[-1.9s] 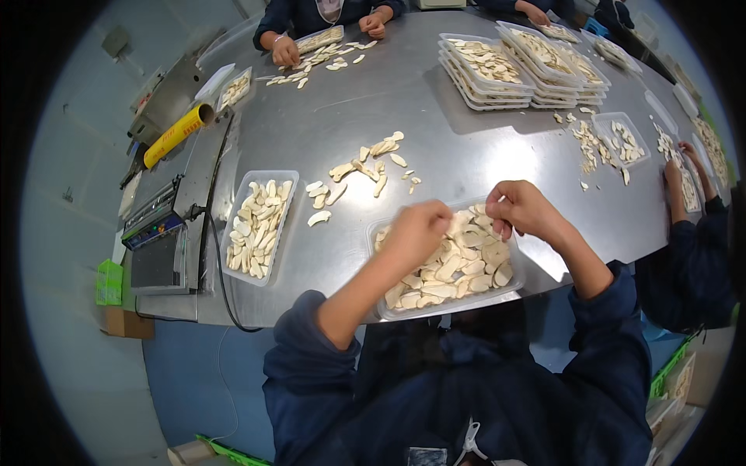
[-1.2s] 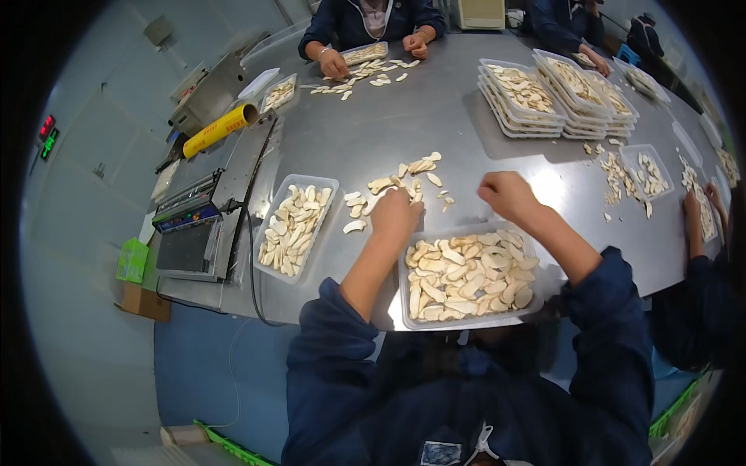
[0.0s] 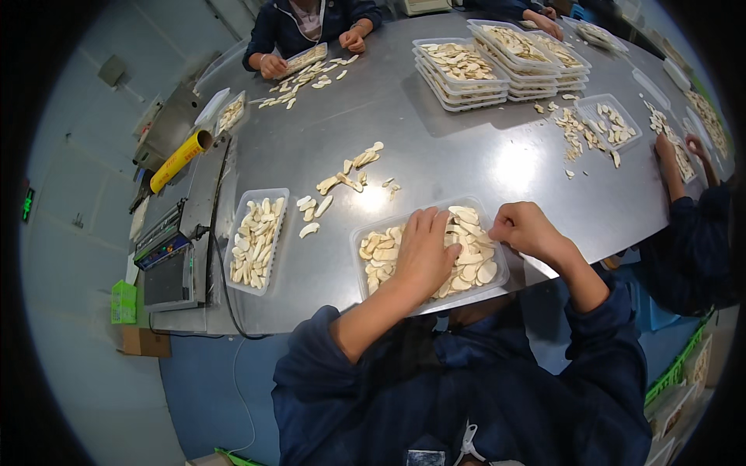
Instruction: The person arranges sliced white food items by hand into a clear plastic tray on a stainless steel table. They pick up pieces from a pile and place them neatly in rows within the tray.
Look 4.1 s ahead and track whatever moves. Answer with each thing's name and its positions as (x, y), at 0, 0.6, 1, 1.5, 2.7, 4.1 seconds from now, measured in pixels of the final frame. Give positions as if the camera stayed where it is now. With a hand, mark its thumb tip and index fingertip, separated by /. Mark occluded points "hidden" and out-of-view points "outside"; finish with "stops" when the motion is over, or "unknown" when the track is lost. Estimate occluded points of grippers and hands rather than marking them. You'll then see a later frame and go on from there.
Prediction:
left hand: (455, 247)/(445, 215) (472, 269)/(459, 227) (348, 182)/(351, 167) (349, 189)/(349, 187) (346, 175)/(346, 172) (447, 262)/(452, 248)
right hand: (493, 231)/(501, 231) (473, 195)/(477, 197) (382, 158)/(377, 149) (391, 174)/(381, 159) (409, 173)/(415, 172) (500, 271)/(501, 268)

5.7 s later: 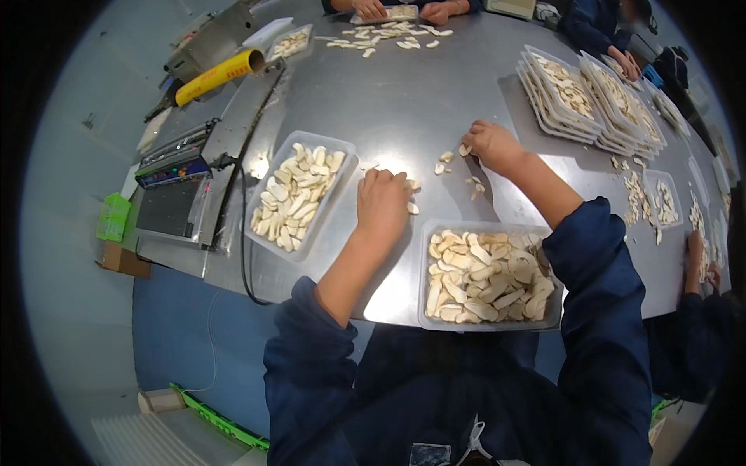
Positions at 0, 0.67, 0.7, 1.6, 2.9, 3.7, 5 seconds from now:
left hand: (404, 190)/(403, 183) (411, 217)/(414, 210) (418, 226)/(419, 218) (426, 279)/(411, 240) (442, 233)/(444, 220) (377, 176)/(374, 165) (391, 200)/(385, 194)
right hand: (475, 152)/(471, 148) (462, 298)/(458, 282) (464, 289)/(463, 271) (517, 232)/(520, 234) (524, 226)/(525, 227) (427, 188)/(435, 185) (502, 145)/(505, 142)

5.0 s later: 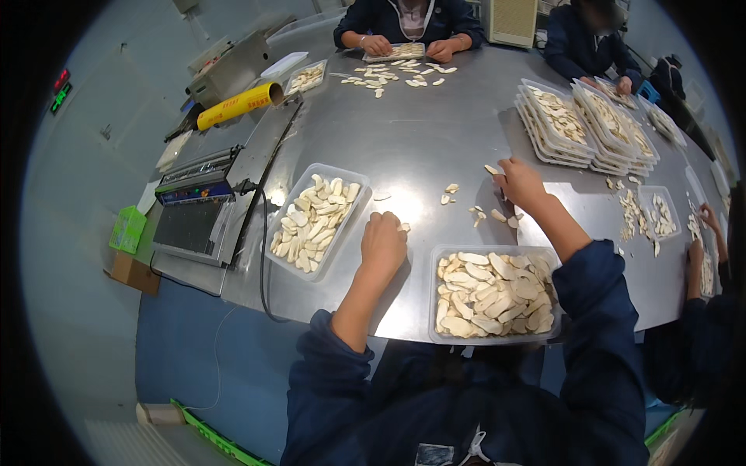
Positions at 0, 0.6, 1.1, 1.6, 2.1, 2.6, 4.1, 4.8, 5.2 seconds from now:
narrow white food slice: (493, 170) (532, 258) hidden hidden hidden hidden hidden hidden hidden
oval white food slice: (498, 216) (498, 216) (498, 216) (498, 216) (498, 216) (498, 216) (513, 255) hidden hidden
left hand: (398, 230)/(393, 224) (396, 235)/(388, 232) (445, 223)/(444, 205) (380, 213)/(380, 207) (431, 245)/(429, 239) (508, 306)/(507, 265) (474, 281)/(478, 252) (417, 282)/(415, 268) (483, 297)/(475, 256)
right hand: (499, 176)/(503, 173) (538, 250)/(542, 255) (534, 249)/(532, 256) (545, 270)/(543, 277) (541, 240)/(540, 242) (523, 227)/(525, 227) (524, 257)/(525, 256) (478, 260)/(475, 257) (517, 284)/(516, 280)

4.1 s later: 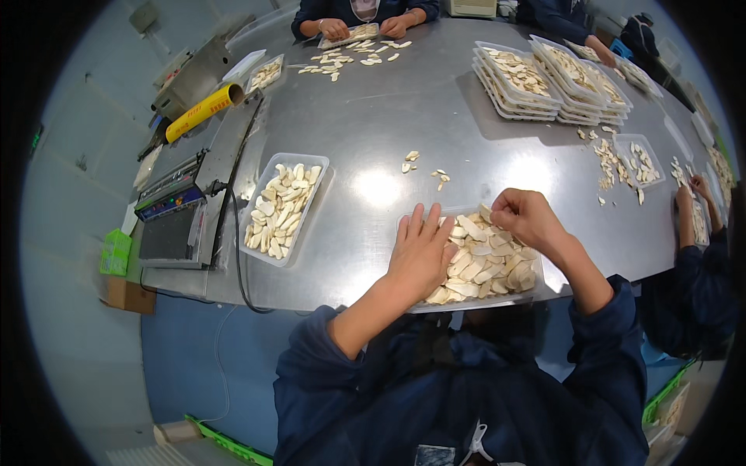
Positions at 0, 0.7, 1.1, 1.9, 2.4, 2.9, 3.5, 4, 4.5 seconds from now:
left hand: (448, 246)/(448, 216) (389, 254)/(387, 239) (459, 261)/(445, 219) (444, 245)/(431, 213) (375, 237)/(367, 224) (371, 233)/(366, 219) (371, 232)/(363, 217) (489, 252)/(471, 208) (489, 255)/(476, 211)
right hand: (497, 215)/(499, 214) (449, 224)/(446, 220) (494, 244)/(493, 241) (497, 204)/(495, 190) (437, 177)/(431, 172) (566, 181)/(567, 182) (478, 230)/(479, 232) (537, 221)/(538, 224) (546, 211)/(546, 195)

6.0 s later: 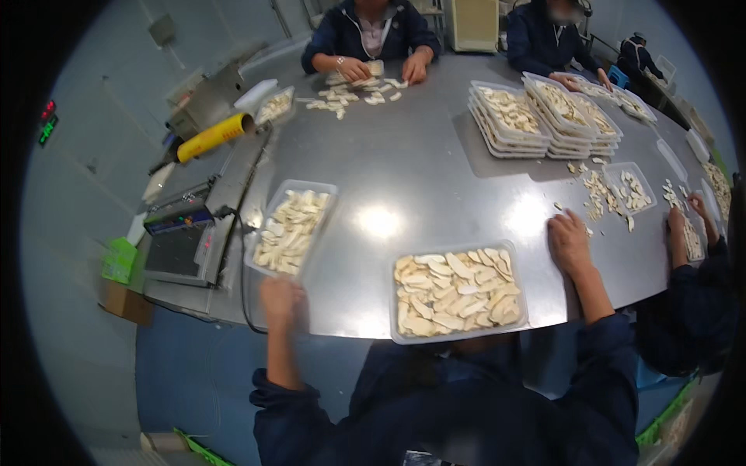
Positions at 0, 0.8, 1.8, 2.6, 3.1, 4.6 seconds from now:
clear plastic tray of arranged slices: (457, 291) (457, 291) (457, 291) (457, 291) (457, 291) (435, 288)
clear plastic tray: (290, 231) (436, 181) (596, 209) stops
heap of white food slices: (289, 232) (433, 202) (425, 204) stops
left hand: (284, 270)/(289, 278) (378, 205)/(376, 191) (347, 212)/(342, 203) (289, 329)/(284, 325) (363, 407)/(363, 413) (377, 290)/(375, 274)
right hand: (561, 231)/(556, 221) (495, 173)/(499, 176) (612, 292)/(607, 296) (512, 384)/(513, 389) (507, 389)/(508, 394) (514, 288)/(514, 292)

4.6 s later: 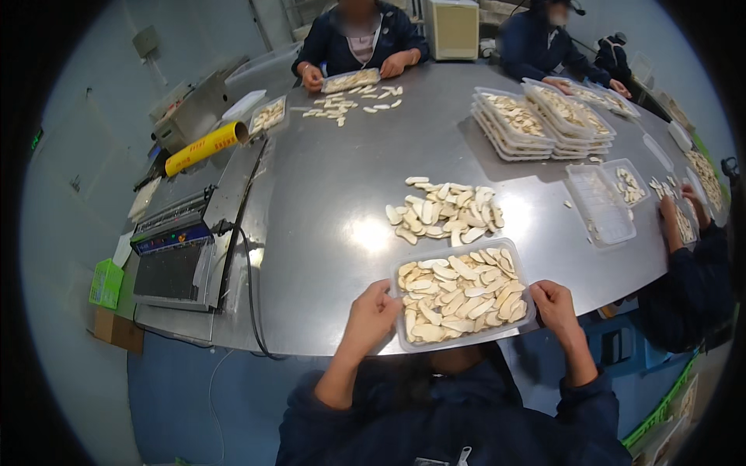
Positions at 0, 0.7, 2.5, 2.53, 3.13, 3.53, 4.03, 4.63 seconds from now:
clear plastic tray of arranged slices: (462, 294) (447, 297) (440, 296) stops
broad white food slice: (393, 214) (393, 214) (393, 214) (393, 214) (393, 214) (391, 212) (397, 296) hidden
left hand: (399, 303)/(394, 286) (394, 309)/(389, 295) (376, 298)/(368, 284) (376, 298)/(368, 284) (375, 298)/(366, 284) (374, 297)/(367, 284) (392, 302)/(396, 312) (372, 288)/(372, 287)
right hand: (533, 285)/(532, 289) (431, 215)/(434, 212) (420, 248)/(420, 238) (426, 235)/(428, 228) (421, 229)/(420, 226) (395, 213)/(403, 211) (417, 304)/(418, 292) (413, 254)/(418, 242)

